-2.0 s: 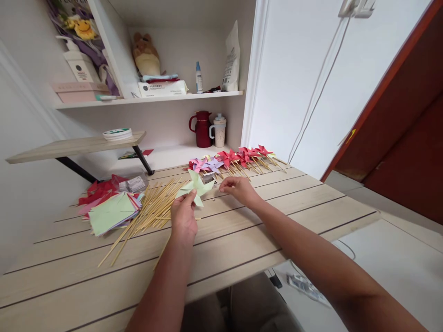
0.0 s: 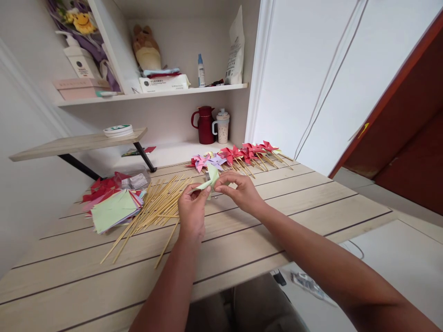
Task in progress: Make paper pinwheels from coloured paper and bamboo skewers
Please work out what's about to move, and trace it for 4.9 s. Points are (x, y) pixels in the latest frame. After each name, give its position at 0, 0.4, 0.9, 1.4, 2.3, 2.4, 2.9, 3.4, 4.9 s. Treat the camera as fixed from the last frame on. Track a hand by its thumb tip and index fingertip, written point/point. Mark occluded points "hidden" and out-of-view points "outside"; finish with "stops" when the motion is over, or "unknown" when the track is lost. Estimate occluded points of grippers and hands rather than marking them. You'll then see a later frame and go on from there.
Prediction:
light green paper pinwheel: (210, 180) (211, 180) (212, 178) (212, 178) (209, 180) (209, 179) (208, 179) (210, 178) (190, 182)
left hand: (212, 186)/(205, 186) (214, 187)/(206, 187) (214, 187)/(206, 188) (214, 186)/(205, 185) (215, 185)/(209, 182) (215, 185)/(209, 181) (213, 185)/(205, 181) (213, 185)/(207, 180) (191, 185)/(187, 185)
right hand: (213, 187)/(216, 191) (214, 186)/(217, 190) (214, 185)/(217, 187) (214, 184)/(220, 179) (215, 186)/(213, 189) (215, 185)/(213, 188) (214, 185)/(217, 188) (213, 185)/(216, 188) (228, 200)/(220, 205)

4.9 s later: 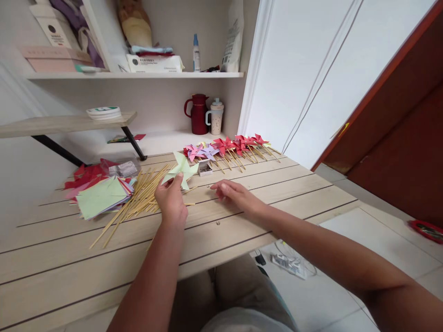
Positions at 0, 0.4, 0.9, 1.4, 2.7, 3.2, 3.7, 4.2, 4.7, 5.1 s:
light green paper pinwheel: (183, 171) (181, 172) (183, 173) (195, 172) (202, 168) (201, 170) (194, 171) (188, 171) stops
bamboo skewer: hidden hidden hidden (153, 239) (159, 231) (159, 231) (156, 236) stops
left hand: (184, 173)/(179, 173) (184, 175)/(179, 173) (185, 176)/(181, 173) (198, 175)/(193, 173) (203, 172)/(197, 174) (203, 172)/(197, 170) (195, 172)/(189, 174) stops
right hand: (220, 188)/(211, 193) (206, 199)/(211, 193) (204, 186)/(210, 191) (206, 158)/(201, 159) (200, 171)/(209, 175) (198, 173)/(206, 177) (197, 180)/(201, 171) (196, 181)/(202, 178) (198, 176)/(201, 177) (198, 176)/(202, 177)

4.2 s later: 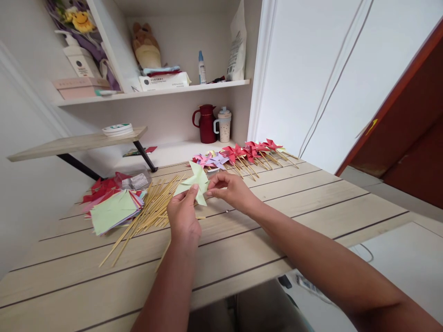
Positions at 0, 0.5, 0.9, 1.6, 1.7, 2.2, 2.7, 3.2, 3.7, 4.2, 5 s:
light green paper pinwheel: (197, 183) (198, 182) (198, 181) (199, 182) (200, 182) (205, 182) (207, 181) stops
left hand: (201, 182)/(197, 185) (202, 183)/(198, 184) (202, 184)/(197, 184) (202, 184)/(199, 184) (204, 184)/(200, 183) (207, 184)/(202, 184) (213, 184)/(207, 182) (210, 185)/(202, 185) (209, 184)/(204, 182) (209, 184)/(204, 182) (205, 183)/(200, 182)
right hand: (205, 193)/(212, 189) (207, 188)/(211, 188) (207, 187)/(211, 188) (210, 179)/(211, 168) (208, 184)/(207, 175) (207, 188)/(214, 189) (211, 184)/(211, 186) (212, 181)/(215, 183) (212, 183)/(216, 186) stops

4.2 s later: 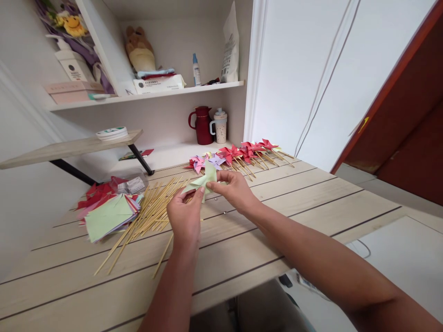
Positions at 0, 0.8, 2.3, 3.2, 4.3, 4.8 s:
light green paper pinwheel: (206, 180) (203, 180) (191, 184) stops
left hand: (205, 186)/(201, 184) (201, 185)/(196, 184) (191, 187)/(189, 189) stops
right hand: (208, 185)/(212, 188) (205, 186)/(209, 187) (224, 205)/(222, 203) (222, 205)/(223, 205) (220, 209)/(224, 206) (228, 211)/(224, 208)

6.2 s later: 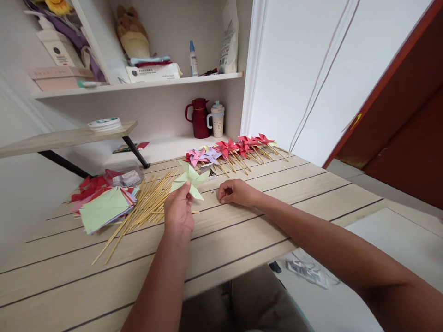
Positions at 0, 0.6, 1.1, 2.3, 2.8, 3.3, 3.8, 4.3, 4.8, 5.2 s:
light green paper pinwheel: (191, 182) (191, 180) (192, 177) (199, 173) (200, 173) (200, 173) (199, 174) (188, 183) (190, 182) (198, 182)
left hand: (191, 182)/(188, 184) (194, 179)/(189, 184) (194, 178)/(189, 177) (198, 181)/(193, 181) (199, 181)/(195, 182) (200, 181)/(197, 183) (200, 178)/(191, 177) (188, 185)/(182, 183) (189, 186)/(184, 185) (198, 184)/(192, 183)
right hand: (222, 203)/(221, 201) (220, 200)/(220, 200) (206, 179)/(209, 182) (203, 181)/(205, 182) (204, 181)/(206, 181) (204, 181)/(207, 182) (205, 179)/(208, 180) (209, 186)/(210, 187) (222, 199)/(222, 200) (220, 167)/(219, 168)

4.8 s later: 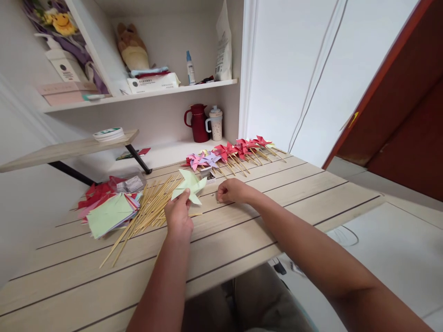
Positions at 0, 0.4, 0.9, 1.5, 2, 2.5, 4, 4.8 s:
light green paper pinwheel: (190, 186) (198, 186) (207, 187) (208, 187) (208, 188) (209, 187) (194, 182) (196, 182)
left hand: (190, 190)/(185, 190) (198, 188)/(192, 188) (209, 188)/(204, 185) (213, 189)/(208, 185) (212, 190)/(208, 185) (211, 188)/(207, 184) (194, 182)/(191, 182) (199, 184)/(195, 184)
right hand: (222, 202)/(222, 203) (218, 171)/(218, 172) (211, 183)/(213, 181) (210, 185)/(214, 184) (207, 184)/(217, 187) (209, 182)/(217, 185) (206, 188)/(206, 186) (206, 186)/(210, 188)

